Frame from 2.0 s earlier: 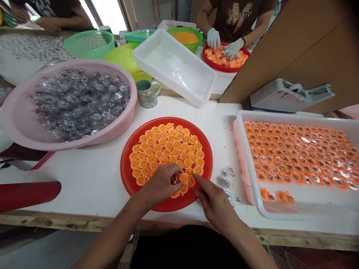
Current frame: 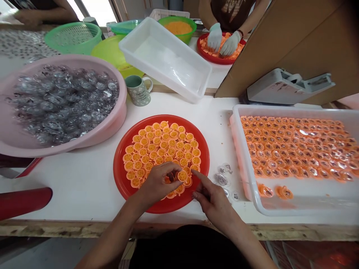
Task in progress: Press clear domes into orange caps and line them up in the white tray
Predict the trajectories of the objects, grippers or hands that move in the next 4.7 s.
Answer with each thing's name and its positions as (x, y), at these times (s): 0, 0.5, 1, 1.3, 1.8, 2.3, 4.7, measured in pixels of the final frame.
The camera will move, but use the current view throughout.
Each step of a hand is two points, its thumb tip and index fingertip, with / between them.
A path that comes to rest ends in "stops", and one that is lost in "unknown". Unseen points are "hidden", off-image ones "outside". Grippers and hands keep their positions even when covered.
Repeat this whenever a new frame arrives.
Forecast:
orange cap: (182, 176) (187, 180) (200, 181) (202, 182) (205, 182) (203, 186) hidden
clear plastic dome: hidden (203, 190) (202, 182) (203, 180) (205, 179) (203, 183) hidden
left hand: (181, 180)/(184, 176) (187, 188)/(189, 176) (203, 189)/(202, 177) (206, 190)/(207, 184) (205, 190)/(205, 179) (204, 194)/(200, 183) (190, 183)/(187, 186)
right hand: (196, 194)/(191, 171) (204, 191)/(201, 184) (205, 186)/(207, 188) (208, 185)/(211, 187) (211, 192)/(210, 192) (212, 195)/(208, 193) (272, 208)/(265, 202)

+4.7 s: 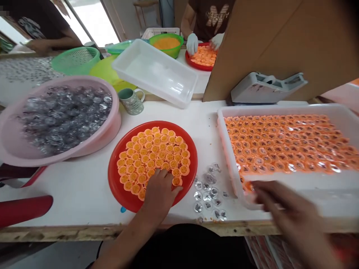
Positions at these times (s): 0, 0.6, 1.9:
left hand: (177, 184)/(174, 187) (176, 185)/(178, 186) (184, 188)/(187, 180)
right hand: (244, 200)/(239, 196) (209, 182)/(204, 179) (192, 191)/(188, 186)

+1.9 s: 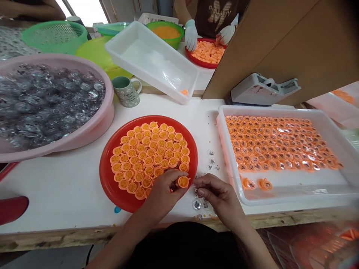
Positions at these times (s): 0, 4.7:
left hand: (188, 186)/(191, 178) (184, 170)/(184, 169)
right hand: (196, 189)/(193, 184) (254, 187)/(247, 189)

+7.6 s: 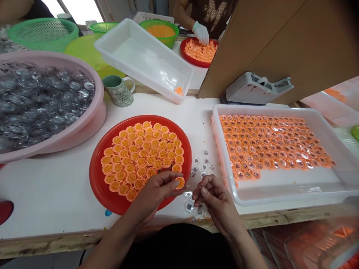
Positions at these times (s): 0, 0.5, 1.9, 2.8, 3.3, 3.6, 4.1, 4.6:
orange cap: (179, 182) (180, 179) (187, 190) (191, 186) (207, 180) (204, 186) (194, 191) (195, 183)
clear plastic dome: (197, 193) (195, 190) (188, 188) (191, 183) (208, 178) (205, 183) (200, 182) (195, 180)
left hand: (184, 179)/(185, 177) (182, 180)/(184, 172) (192, 196)/(197, 181) (189, 192)/(190, 181) unknown
right hand: (201, 189)/(202, 189) (197, 189)/(200, 186) (194, 194)/(192, 195) (195, 197)/(195, 185) (206, 190)/(209, 180) (213, 195)/(212, 184) (202, 202)/(199, 191) (199, 194)/(198, 182)

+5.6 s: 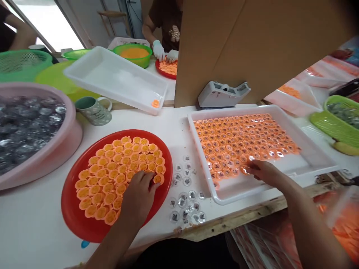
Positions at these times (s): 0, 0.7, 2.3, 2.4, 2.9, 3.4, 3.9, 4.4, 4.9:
orange cap: (159, 179) (206, 181) hidden hidden hidden hidden hidden hidden hidden
orange cap: hidden hidden (158, 180) (158, 180) (157, 189) (159, 190) (156, 190) stops
left hand: (155, 180)/(157, 180) (212, 192)/(211, 181) (155, 183)/(156, 185) (155, 182)/(156, 187) (157, 193)/(158, 188) (163, 194)/(165, 187) (161, 193)/(163, 184) (159, 192)/(162, 180) (159, 194)/(162, 185)

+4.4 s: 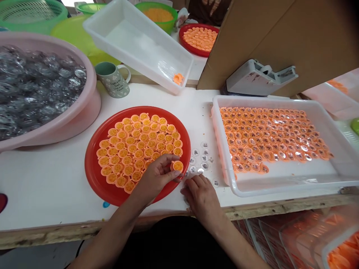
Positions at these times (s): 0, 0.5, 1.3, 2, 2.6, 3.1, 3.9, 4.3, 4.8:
orange cap: (178, 167) (178, 168) (191, 180) (193, 176) (277, 162) (277, 164) (277, 168) stops
orange cap: (163, 174) (163, 174) (163, 174) (163, 174) (164, 174) (164, 175) (169, 174) (186, 178) (181, 174)
clear plastic dome: hidden (194, 184) (192, 179) (193, 173) (279, 160) (278, 163) (277, 168) stops
left hand: (181, 171)/(184, 161) (181, 173)/(183, 165) (195, 187)/(201, 176) (191, 183)/(195, 173) (192, 166)/(191, 156) (163, 178)/(169, 178) (170, 177)/(174, 174) (189, 179)/(194, 174) (185, 170)/(186, 170)
right hand: (188, 189)/(185, 190) (196, 185)/(196, 183) (198, 183)/(198, 182) (196, 183)/(196, 175) (270, 164)/(266, 163) (264, 164)/(266, 164) (193, 182)/(197, 185) (199, 179)/(196, 175) (194, 178)/(193, 172)

